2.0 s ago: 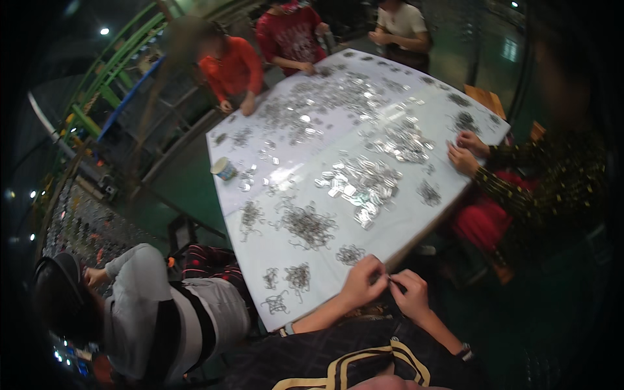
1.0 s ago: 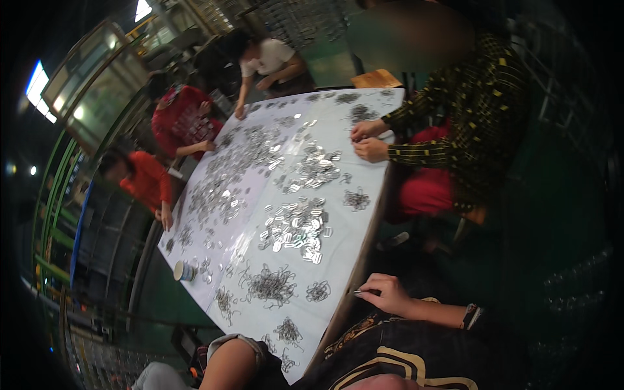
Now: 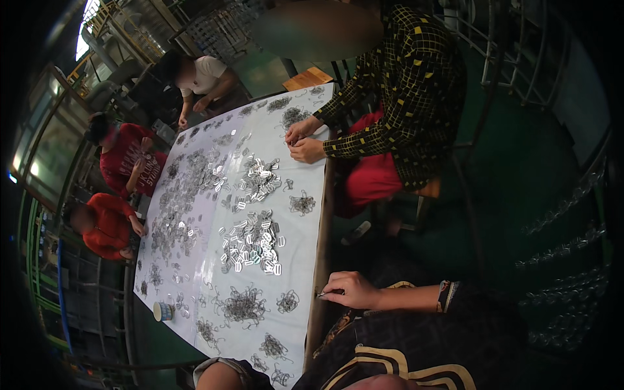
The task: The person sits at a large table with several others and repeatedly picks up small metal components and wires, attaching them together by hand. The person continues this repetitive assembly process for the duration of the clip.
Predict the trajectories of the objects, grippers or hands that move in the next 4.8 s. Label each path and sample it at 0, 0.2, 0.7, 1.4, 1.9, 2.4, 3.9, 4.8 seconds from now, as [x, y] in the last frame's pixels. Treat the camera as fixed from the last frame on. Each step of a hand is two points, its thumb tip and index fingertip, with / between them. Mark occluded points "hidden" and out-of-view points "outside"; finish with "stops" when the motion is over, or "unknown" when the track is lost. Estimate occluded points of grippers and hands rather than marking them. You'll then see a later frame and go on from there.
chain of metal buckles and wire hooks: [320, 294] [321, 295] [323, 294] [320, 294] [320, 294] [324, 294] [333, 290] [332, 293]
right hand: [325, 297]/[326, 293] [326, 297]/[327, 292] [329, 296]/[329, 291] [326, 296]/[327, 291] [326, 296]/[328, 291] [328, 297]/[329, 292] [334, 289]/[335, 285] [335, 286]/[335, 283]

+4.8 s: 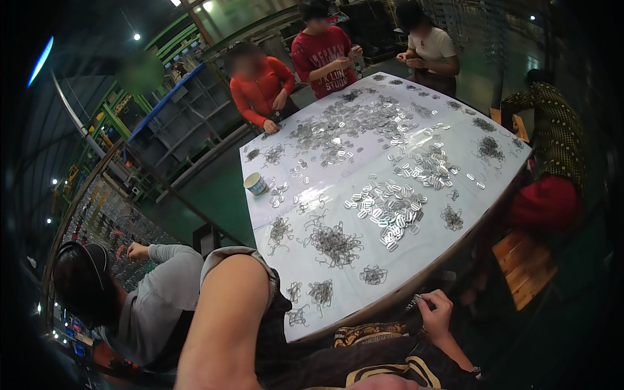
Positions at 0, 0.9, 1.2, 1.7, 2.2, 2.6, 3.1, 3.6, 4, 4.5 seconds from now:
left hand: outside outside outside outside outside [348, 271]/[379, 286] [388, 275]/[406, 286] [420, 306]/[421, 301] stops
right hand: [420, 300]/[422, 298] [417, 300]/[420, 298] [420, 301]/[422, 298] [417, 300]/[420, 298] [417, 300]/[420, 299] [424, 300]/[427, 298] [424, 303]/[428, 299] [421, 306]/[423, 302] [421, 307]/[424, 302] [429, 250]/[434, 246]

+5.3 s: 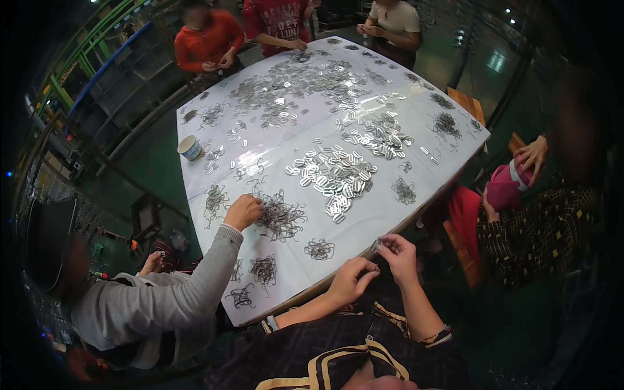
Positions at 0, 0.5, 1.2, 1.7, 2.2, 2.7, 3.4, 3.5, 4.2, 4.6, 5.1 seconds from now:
chain of metal buckles and wire hooks: [375, 272] [376, 268] [383, 271] [379, 275] [371, 281] [373, 273] [368, 281] [369, 281] [372, 281] [373, 288] [374, 286]
flat slotted metal buckle: [377, 244] [379, 261] hidden hidden hidden hidden hidden hidden hidden hidden hidden
small wire hook: hidden hidden hidden hidden [307, 206] [349, 220] [370, 271] [372, 273] hidden hidden hidden
left hand: [374, 275]/[373, 270] [374, 275]/[371, 271] [286, 221]/[287, 221] [300, 208]/[300, 209] [310, 209]/[307, 206] [348, 229]/[349, 218] [366, 272]/[368, 272] [366, 273]/[368, 272] [369, 281]/[372, 277] stops
right hand: [378, 245]/[379, 238] [383, 263]/[384, 256] [393, 269]/[395, 262] [389, 273]/[391, 266] [379, 276]/[380, 269] [378, 275]/[379, 268] [371, 282]/[377, 269] [372, 282]/[377, 269] [351, 231]/[357, 220] [354, 226]/[359, 216] [354, 225]/[361, 219]

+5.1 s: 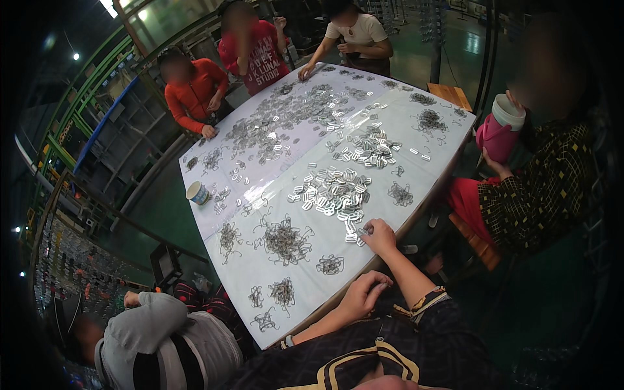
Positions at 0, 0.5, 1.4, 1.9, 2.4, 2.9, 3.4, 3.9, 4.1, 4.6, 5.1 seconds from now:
chain of metal buckles and wire hooks: [387, 289] [380, 288] [385, 274] [385, 278] [385, 275] [384, 281] [390, 268] [385, 279] [388, 281] [382, 269] [381, 277]
flat slotted metal buckle: [365, 232] [383, 251] [387, 267] [388, 270] [387, 269] hidden hidden hidden hidden hidden hidden
small wire hook: hidden hidden hidden hidden hidden hidden hidden hidden [293, 228] [377, 265] [380, 269]
left hand: [382, 285]/[385, 282] [380, 279]/[380, 276] [382, 278]/[381, 273] [383, 280]/[382, 275] [384, 280]/[382, 274] [361, 265]/[362, 260] [297, 231]/[298, 232] [300, 233]/[296, 233] [296, 234]/[292, 234] [370, 267]/[367, 264] [378, 270]/[376, 267]
right hand: [362, 237]/[367, 230] [384, 254]/[382, 250] [389, 270]/[392, 268] [389, 273]/[391, 269] [389, 272]/[390, 268] [391, 273]/[394, 270] [391, 268]/[395, 265] [389, 274]/[393, 272] [390, 274]/[395, 272] [386, 270]/[391, 268] [385, 277]/[389, 274]

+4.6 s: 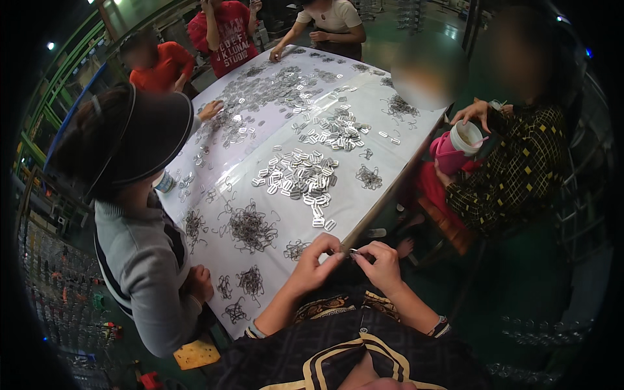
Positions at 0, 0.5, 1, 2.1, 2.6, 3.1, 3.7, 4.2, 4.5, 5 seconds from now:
chain of metal buckles and wire hooks: [351, 255] [350, 263] [355, 268] [359, 263] [357, 259] [361, 259] [363, 255] [364, 254] [360, 262] [357, 256]
flat slotted metal buckle: [330, 225] [330, 225] [330, 225] [344, 230] [355, 246] [361, 247] [368, 246] [370, 244] hidden hidden
small wire hook: hidden hidden hidden hidden hidden hidden hidden [282, 211] [327, 226] [356, 247]
left hand: [338, 254]/[335, 251] [347, 257]/[345, 254] [353, 269]/[352, 263] [358, 266]/[358, 261] [358, 264]/[355, 260] [362, 265]/[358, 261] [290, 221]/[293, 215] [278, 215]/[277, 216] [324, 227]/[322, 224] [354, 249]/[353, 243]
right hand: [355, 256]/[360, 255] [354, 263]/[358, 260] [370, 258]/[370, 255] [345, 230]/[345, 228] [360, 247]/[360, 244] [368, 254]/[367, 251] [370, 254]/[373, 251] [371, 252]/[373, 249] [369, 250]/[372, 248] [363, 253]/[364, 249]

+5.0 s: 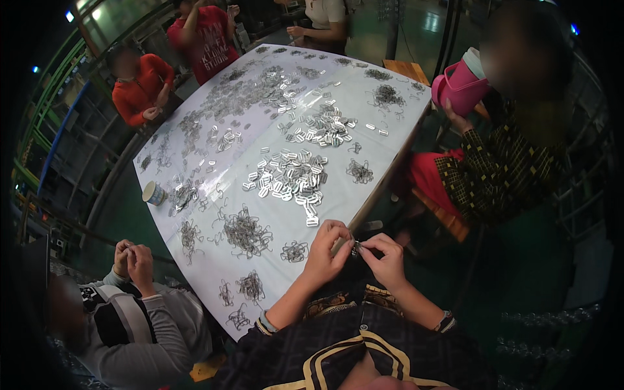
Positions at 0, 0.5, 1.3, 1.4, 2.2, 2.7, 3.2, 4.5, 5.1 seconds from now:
chain of metal buckles and wire hooks: [355, 252] [354, 248] [344, 278] [346, 277] [345, 254] [350, 248] [357, 248] [349, 248] [351, 248]
flat slotted metal buckle: [312, 221] [312, 221] [315, 219] [315, 218] [337, 236] [345, 240] [358, 238] [351, 239] [352, 239]
left hand: [351, 244]/[349, 238] [346, 250]/[347, 245] [350, 275]/[353, 269] [353, 274]/[354, 269] [345, 257]/[342, 253] [352, 259]/[348, 254] [259, 220]/[259, 221] [266, 235]/[263, 234] [260, 251]/[259, 251]
right hand: [361, 248]/[362, 243] [362, 246]/[360, 236] [314, 226]/[318, 218] [314, 225]/[319, 217] [346, 235]/[345, 231] [355, 243]/[355, 240] [368, 242]/[369, 241] [357, 242]/[358, 241] [359, 241]/[360, 239]

